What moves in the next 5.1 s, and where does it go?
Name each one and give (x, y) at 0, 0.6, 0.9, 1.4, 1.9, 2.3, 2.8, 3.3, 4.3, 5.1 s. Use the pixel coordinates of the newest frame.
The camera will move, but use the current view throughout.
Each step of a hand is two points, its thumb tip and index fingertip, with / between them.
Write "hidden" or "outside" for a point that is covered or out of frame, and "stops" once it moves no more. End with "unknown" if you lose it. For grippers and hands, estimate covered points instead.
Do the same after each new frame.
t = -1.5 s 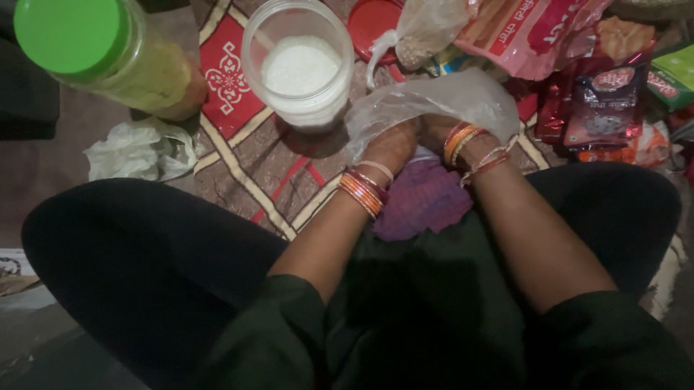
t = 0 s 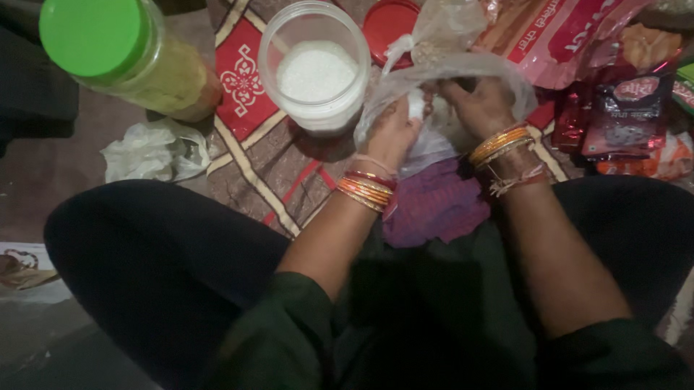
translucent plastic bag: (445, 103) (390, 135) (390, 135) (390, 135) (390, 135) (390, 135) (437, 81) (460, 57) (449, 68) (448, 81)
handful of white sugar: (416, 105) (436, 102) (380, 35) (332, 63) hidden hidden hidden hidden hidden hidden
left hand: (417, 118)/(410, 97) (440, 117)/(439, 73) outside (337, 67)/(324, 41) (341, 17)/(358, 22) (408, 86)/(419, 87) (418, 119)/(425, 105) (430, 137)/(438, 98) (418, 114)/(426, 97) (434, 124)/(443, 117)
right hand: (437, 88)/(446, 76) (456, 63)/(446, 71) outside (334, 10)/(335, 36) (376, 29)/(348, 25) (444, 81)/(418, 82) (442, 105)/(440, 86) (467, 135)/(469, 61) (437, 113)/(440, 99) (436, 78)/(435, 79)

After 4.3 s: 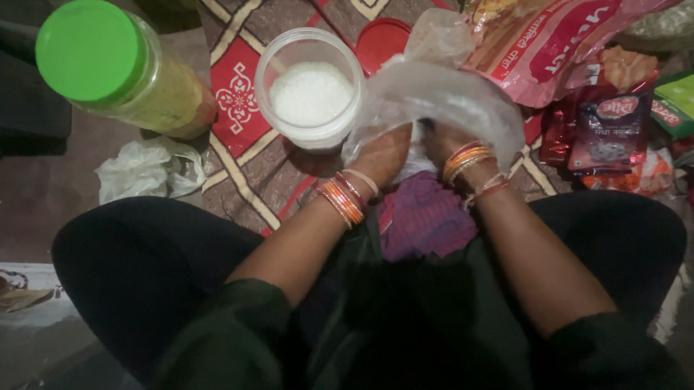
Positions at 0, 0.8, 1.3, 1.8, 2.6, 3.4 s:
translucent plastic bag: (434, 108) (434, 116) (431, 133) (350, 185) stops
left hand: (407, 139)/(415, 122) (424, 144)/(432, 138) (464, 112)/(442, 143) (469, 91)/(455, 140) (297, 48)/(308, 61) (412, 122)/(419, 132)
right hand: (427, 136)/(429, 122) (425, 103)/(424, 102) (469, 98)/(448, 113) (471, 121)/(456, 107) (323, 53)/(322, 62) (442, 122)/(424, 122)

